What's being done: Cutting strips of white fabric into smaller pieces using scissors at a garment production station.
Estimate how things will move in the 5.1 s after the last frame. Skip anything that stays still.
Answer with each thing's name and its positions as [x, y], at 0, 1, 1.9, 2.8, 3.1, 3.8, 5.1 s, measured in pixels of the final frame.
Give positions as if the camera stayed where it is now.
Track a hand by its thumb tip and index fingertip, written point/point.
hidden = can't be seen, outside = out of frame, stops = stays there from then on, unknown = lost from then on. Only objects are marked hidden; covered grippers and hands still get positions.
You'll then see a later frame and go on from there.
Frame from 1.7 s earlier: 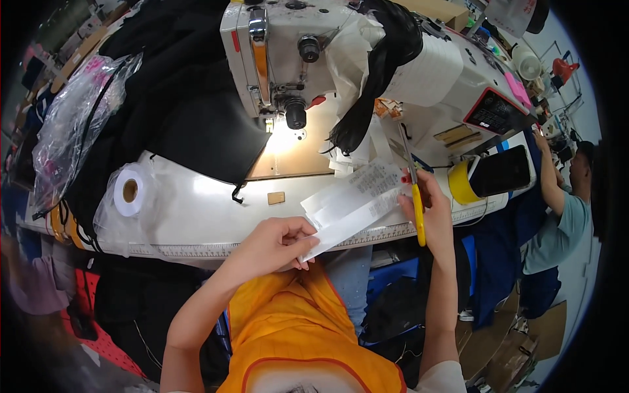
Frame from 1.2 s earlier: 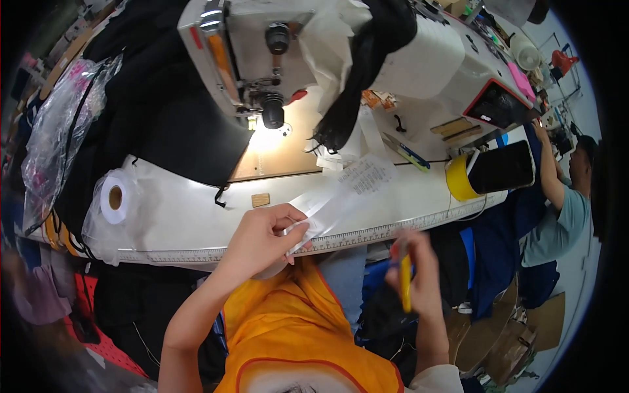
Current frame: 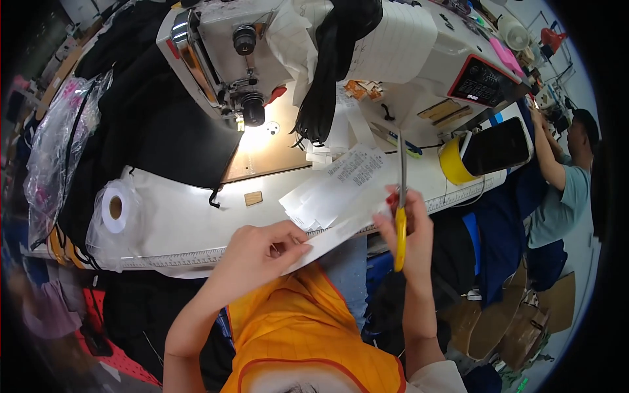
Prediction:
yellow and red handled scissors: [401, 208] [344, 270] [407, 206] [392, 252] [339, 269] [350, 257] [409, 274]
white printed label ribbon: [329, 238] [304, 224] [328, 239] [301, 215] [301, 220] [304, 248] [334, 289]
left hand: [305, 249]/[300, 246] [301, 226]/[302, 226] [302, 257]/[300, 249] [293, 219]/[289, 221] [294, 223]/[294, 223] [303, 247]/[300, 243] [337, 318]/[343, 259]
right hand: [372, 220]/[388, 191] [334, 283]/[335, 259] [372, 222]/[390, 191] [369, 258]/[385, 219] [326, 286]/[334, 253] [328, 289]/[333, 244] [381, 304]/[386, 268]

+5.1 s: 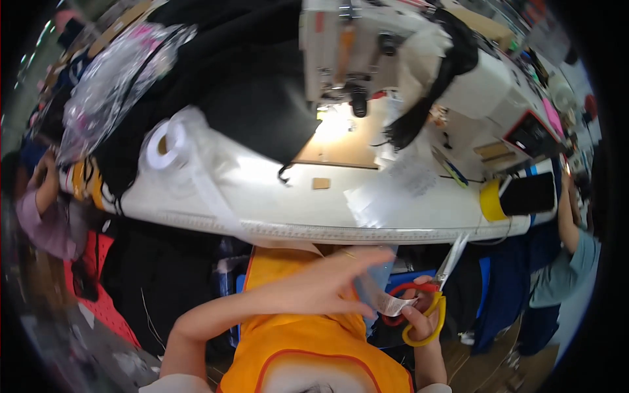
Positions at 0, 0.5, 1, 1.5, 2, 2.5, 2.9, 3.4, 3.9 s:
yellow and red handled scissors: [435, 290] [469, 199] [449, 216] [378, 270] [391, 263] [471, 210] [457, 205] [375, 268] [390, 259]
white printed label ribbon: [369, 287] [375, 236] [357, 210] [357, 220] [355, 230] [382, 231] [361, 214] [358, 216] [365, 249]
left hand: [369, 313]/[388, 259] [364, 246]/[364, 251] [353, 209]/[351, 209] [360, 215]/[357, 218] [366, 223]/[361, 227] [356, 239]/[351, 243] [357, 218]/[354, 222] [359, 217]/[356, 220] [370, 250]/[366, 247]
right hand: [403, 312]/[416, 280] [450, 207]/[464, 182] [437, 225]/[456, 199] [366, 282]/[371, 263] [373, 283]/[382, 253] [444, 217]/[460, 195] [447, 210]/[468, 189] [361, 280]/[371, 251] [362, 282]/[378, 239]

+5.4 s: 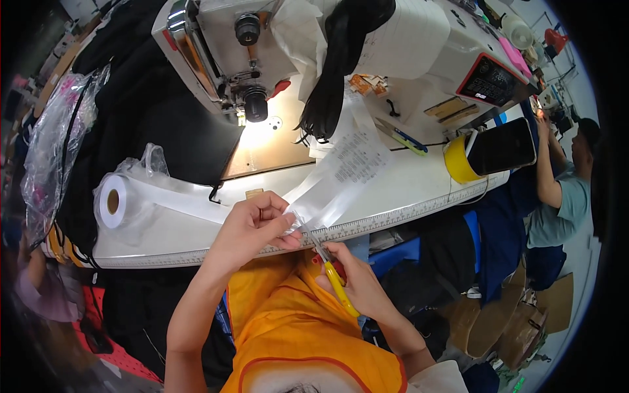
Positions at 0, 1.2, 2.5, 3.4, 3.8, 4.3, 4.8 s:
yellow and red handled scissors: [328, 265] [336, 260] [375, 307] [387, 162] [356, 272] [348, 254] [407, 197]
white printed label ribbon: [300, 216] [246, 257] [322, 316] [313, 211] [309, 217] [301, 225] [330, 231]
left hand: [292, 215]/[291, 215] [132, 209]/[117, 199] [327, 340]/[348, 280] [303, 217]/[303, 221] [303, 218]/[304, 222] [304, 220]/[306, 222] [314, 247]/[315, 242]
right hand: [315, 279]/[324, 248] [309, 285]/[314, 257] [356, 328]/[348, 295] [391, 172]/[388, 148] [345, 289]/[353, 259] [338, 275]/[343, 244] [374, 208]/[391, 179]

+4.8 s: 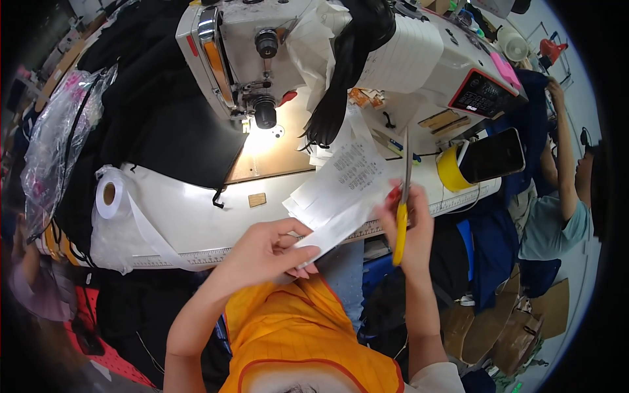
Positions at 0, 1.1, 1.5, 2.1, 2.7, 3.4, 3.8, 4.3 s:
yellow and red handled scissors: [403, 203] [345, 266] [351, 262] [396, 173] [342, 269] [403, 205] [416, 172] [342, 278]
white printed label ribbon: [329, 235] [302, 233] [319, 257] [312, 223] [303, 234] [320, 248] [325, 225] [303, 227]
left hand: [315, 249]/[315, 246] [302, 232]/[302, 231] [318, 253]/[313, 251] [302, 234]/[302, 241] [304, 228]/[304, 234] [307, 248]/[307, 245] [301, 244]/[299, 240] [296, 228]/[294, 228]
right hand: [371, 213]/[387, 186] [333, 284]/[340, 251] [333, 289]/[338, 245] [388, 181]/[405, 155] [333, 284]/[331, 259] [367, 221]/[379, 191] [397, 180]/[411, 156] [334, 295]/[339, 266]

